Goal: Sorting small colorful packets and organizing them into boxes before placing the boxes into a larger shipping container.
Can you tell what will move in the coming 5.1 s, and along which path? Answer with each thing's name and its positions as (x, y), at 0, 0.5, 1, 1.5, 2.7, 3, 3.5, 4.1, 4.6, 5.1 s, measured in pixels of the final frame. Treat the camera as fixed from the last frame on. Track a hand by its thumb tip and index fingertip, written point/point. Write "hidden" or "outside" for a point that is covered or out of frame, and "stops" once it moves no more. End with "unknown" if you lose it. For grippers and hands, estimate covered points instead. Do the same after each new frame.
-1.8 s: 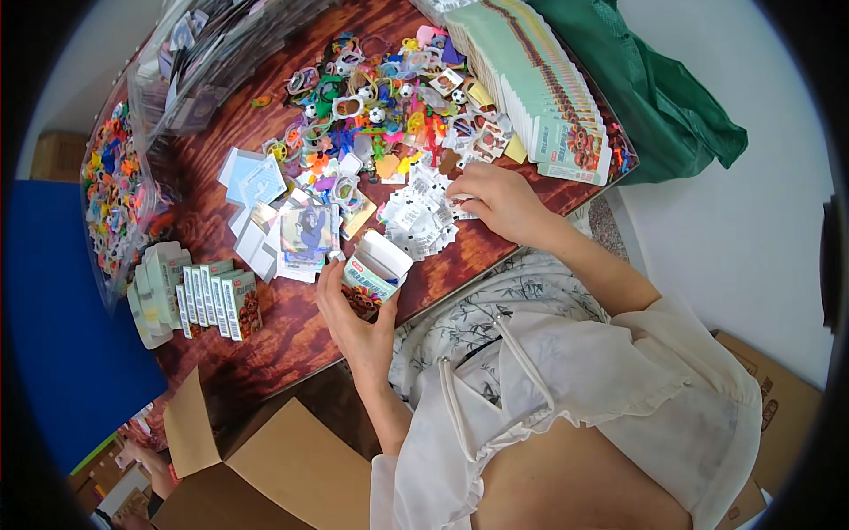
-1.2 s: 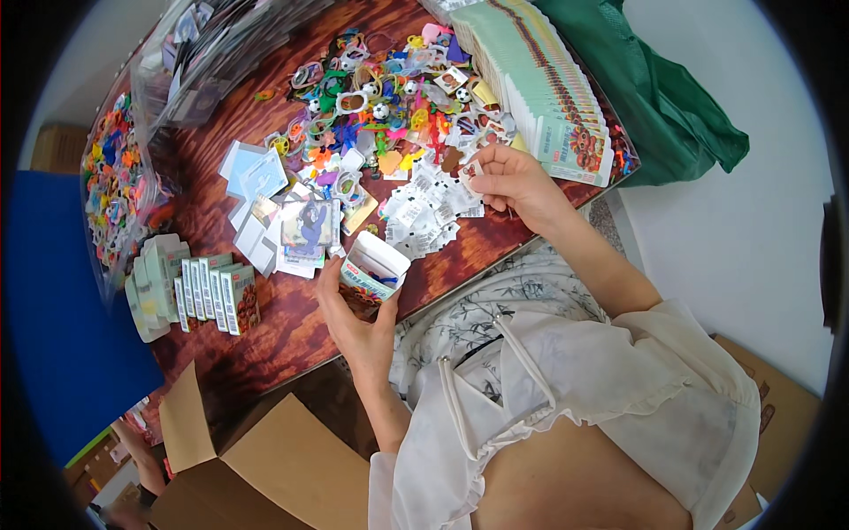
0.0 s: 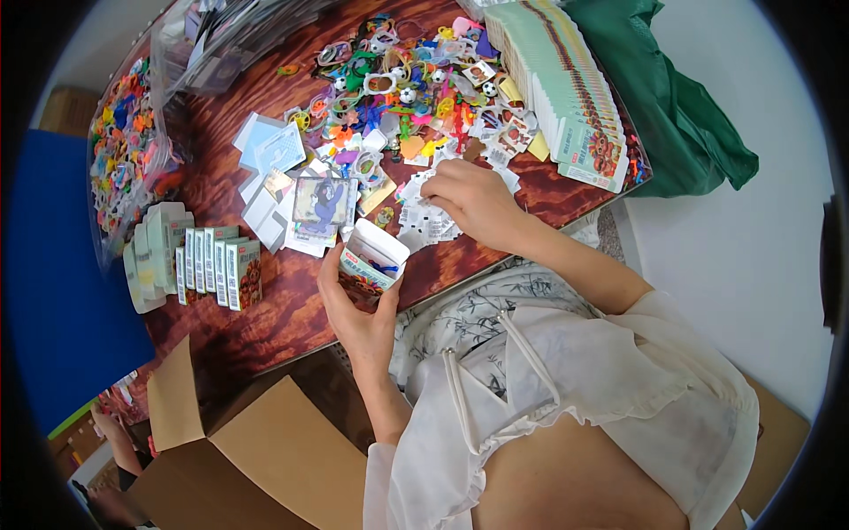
small mint-green printed carton: (370, 264) (381, 262) (372, 261) (399, 243) (434, 260) (432, 263) (433, 269) (252, 272) (252, 280) (265, 284)
bunch of small white sachets: (431, 196) (444, 178) hidden hidden hidden hidden hidden hidden hidden hidden
left hand: (394, 278)/(339, 247) (409, 274)/(347, 245) (407, 265)/(344, 246) (404, 263)/(350, 238) (418, 273)/(381, 236) (417, 273)/(381, 234) (414, 276)/(396, 243) (253, 289)/(229, 275) (260, 285)/(228, 281) (334, 258)/(293, 243)
right hand: (435, 204)/(434, 196) (436, 195)/(431, 172) (384, 255)/(375, 236) (416, 221)/(407, 200) (433, 234)/(433, 229) (440, 242)/(436, 235) (437, 248)/(428, 241) (499, 477)/(467, 501) (596, 285)/(591, 277) (600, 171)/(611, 142)

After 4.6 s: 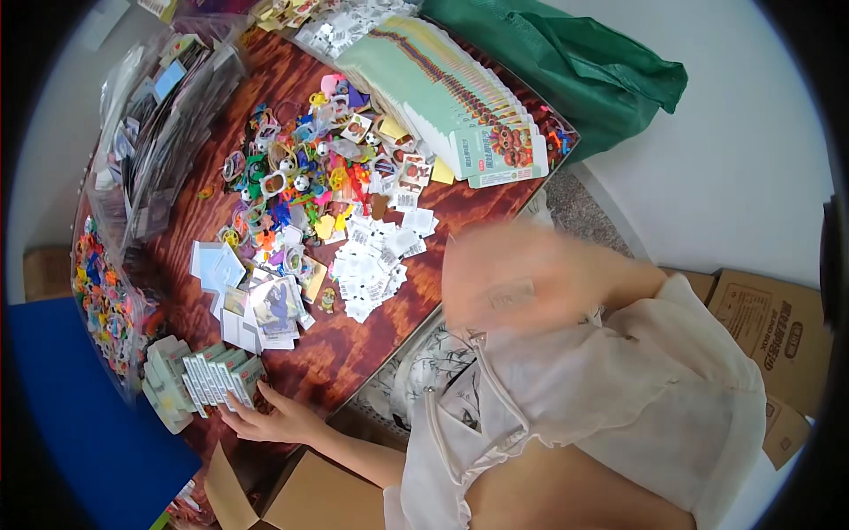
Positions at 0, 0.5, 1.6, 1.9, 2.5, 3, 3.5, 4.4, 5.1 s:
small mint-green printed carton: (500, 152) (496, 154) (376, 320) (386, 326) (390, 309) (398, 318) (407, 329) (404, 332) (314, 358)
left hand: (254, 381)/(227, 388) (294, 348)/(257, 348) (423, 343)/(399, 311) (400, 345)/(390, 301) (378, 325)/(349, 302) (390, 325)/(351, 307) (394, 329)/(348, 309) (391, 331)/(351, 306) (359, 348)/(275, 344)
right hand: (506, 320)/(495, 317) (521, 160)/(519, 127) (398, 334)/(401, 316) (389, 327)/(371, 311) (383, 280)/(373, 260) (394, 296)/(387, 285) (404, 306)/(397, 295) (403, 301)/(391, 297) (319, 312)/(322, 310)

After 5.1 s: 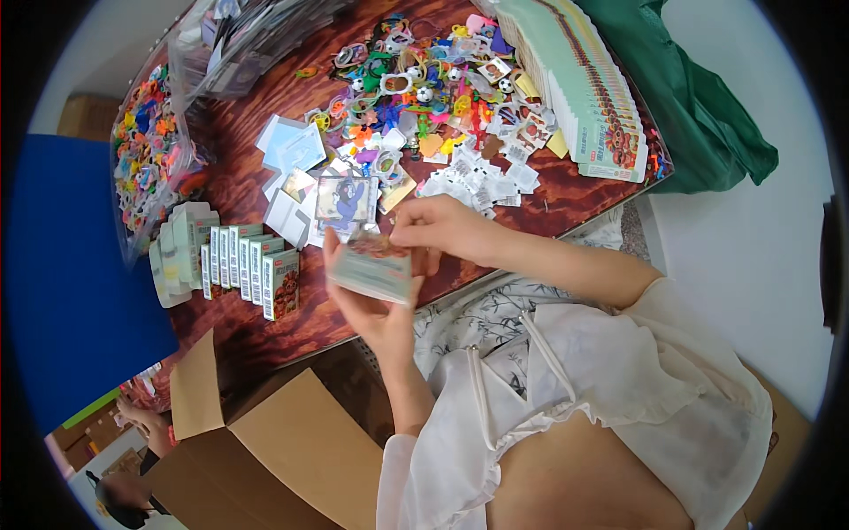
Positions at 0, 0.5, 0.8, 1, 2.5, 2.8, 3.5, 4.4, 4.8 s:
small mint-green printed carton: (373, 269) (351, 274) (379, 262) (400, 260) (391, 247) (391, 237) (398, 240) (390, 243) (404, 233)
purple cartoon character card: (345, 201) (348, 194) (412, 219) (436, 235) hidden hidden hidden hidden hidden
mint-green plastic loop toy: hidden hidden hidden hidden hidden hidden hidden (364, 107) (416, 209)
left hand: (425, 275)/(337, 241) (374, 285)/(319, 268) (394, 283)/(345, 249) (412, 282)/(372, 241) (404, 268)/(357, 236) (412, 258)/(360, 228) (409, 263)/(363, 230) (410, 266)/(358, 235) (424, 256)/(372, 225)
right hand: (396, 226)/(396, 225) (375, 187)/(373, 165) (439, 207)/(431, 198) (454, 223)/(448, 212) (413, 225)/(416, 219) (421, 197)/(417, 190) (400, 114)/(396, 110) (375, 89)/(380, 84) (411, 184)/(407, 176)

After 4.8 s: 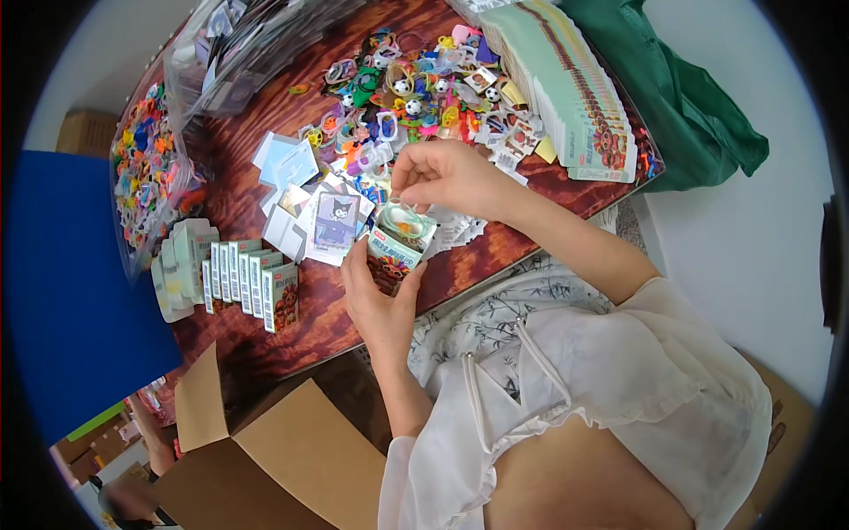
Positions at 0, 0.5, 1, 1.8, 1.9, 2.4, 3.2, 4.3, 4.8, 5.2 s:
small mint-green printed carton: (397, 245) (412, 248) (416, 248) (412, 253) (411, 253) (415, 248) (400, 249) (404, 249) (404, 251) (411, 249)
mint-green plastic loop toy: (406, 221) (426, 227) (420, 219) (422, 241) (422, 241) (422, 231) (405, 255) hidden hidden hidden
left hand: (417, 267)/(365, 239) (432, 272)/(385, 240) (442, 265)/(383, 236) (434, 266)/(381, 235) (433, 266)/(381, 235) (433, 268)/(382, 234) (429, 276)/(375, 237) (417, 268)/(373, 236) stops
right hand: (400, 197)/(396, 189) (422, 209)/(412, 201) (412, 211)/(406, 205) (427, 241)/(419, 224) (429, 240)/(423, 224) (438, 218)/(434, 209) (500, 184)/(500, 177) (501, 166)/(503, 165) (516, 169)/(516, 164) (522, 182)/(514, 162)

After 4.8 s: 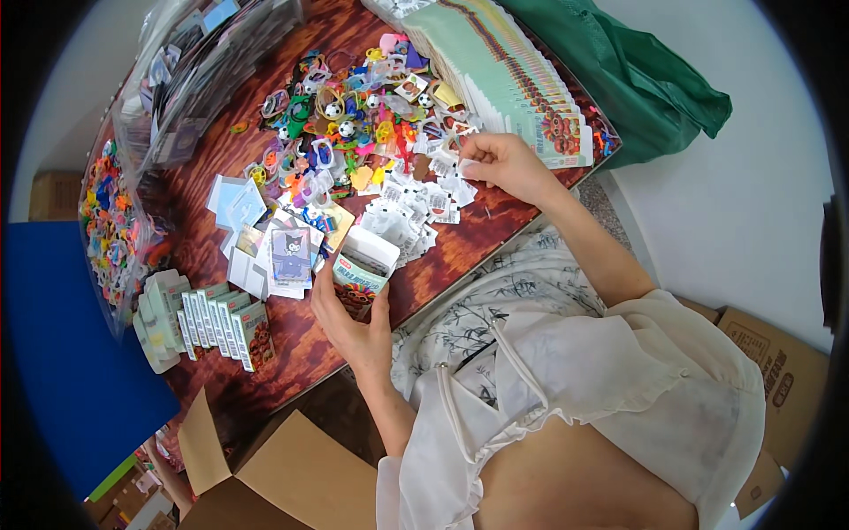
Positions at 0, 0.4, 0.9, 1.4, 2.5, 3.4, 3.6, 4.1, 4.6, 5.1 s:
small mint-green printed carton: (361, 274) (366, 272) (390, 262) (388, 265) (385, 261) (408, 274) (411, 282) (418, 282) stops
bunch of small white sachets: (467, 168) (465, 174) (402, 243) hidden hidden hidden hidden hidden hidden hidden
left hand: (380, 287)/(330, 264) (381, 289)/(331, 264) (413, 279)/(358, 245) (408, 277)/(357, 246) (405, 274)/(351, 244) (398, 285)/(366, 259) (396, 286)/(374, 262) (406, 285)/(366, 265) (402, 286)/(359, 264) (403, 284)/(354, 259)
right hand: (462, 171)/(462, 167) (470, 185)/(459, 165) (411, 260)/(386, 236) (411, 253)/(396, 236) (393, 239)/(388, 228) (411, 249)/(394, 235) (410, 256)/(394, 241) (408, 260)/(405, 254) (405, 261)/(402, 254) (420, 256)/(403, 244)

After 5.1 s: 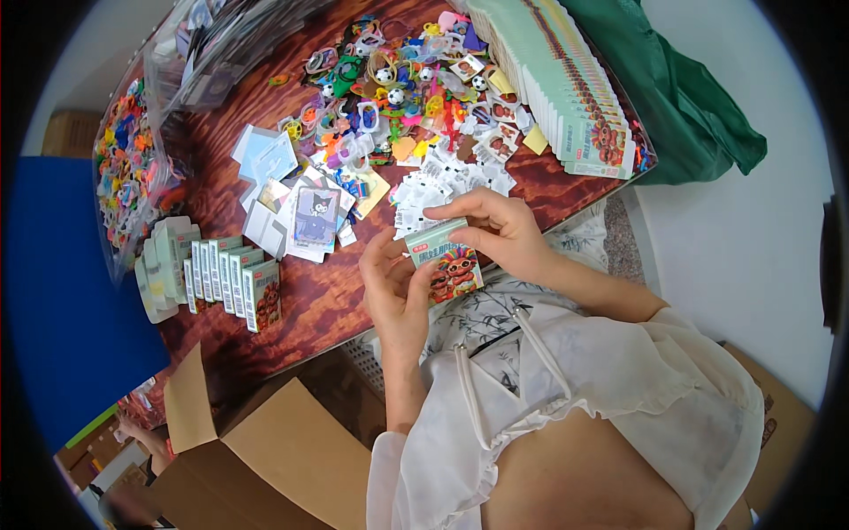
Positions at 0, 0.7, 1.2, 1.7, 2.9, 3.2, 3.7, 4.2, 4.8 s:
small mint-green printed carton: (446, 262) (270, 284) (268, 286) (270, 294) stops
small mint-green printed carton: (598, 147) (598, 147) (598, 147) (598, 147) (512, 211) (491, 224) (458, 273) (449, 270) (448, 297)
left hand: (430, 263)/(384, 230) (275, 292)/(252, 266) (273, 290)/(241, 284) (380, 248)/(361, 231) (544, 289)/(529, 207) (522, 297)/(499, 218) (488, 303)/(476, 264) (434, 284)/(432, 259) (433, 298)/(409, 268)
right hand: (453, 238)/(437, 222) (523, 293)/(511, 278) (568, 203)/(572, 193) (589, 226)/(590, 214) (518, 266)/(510, 258) (498, 231)/(496, 218) (486, 284)/(469, 269) (468, 257)/(453, 247) (458, 267)/(445, 248)

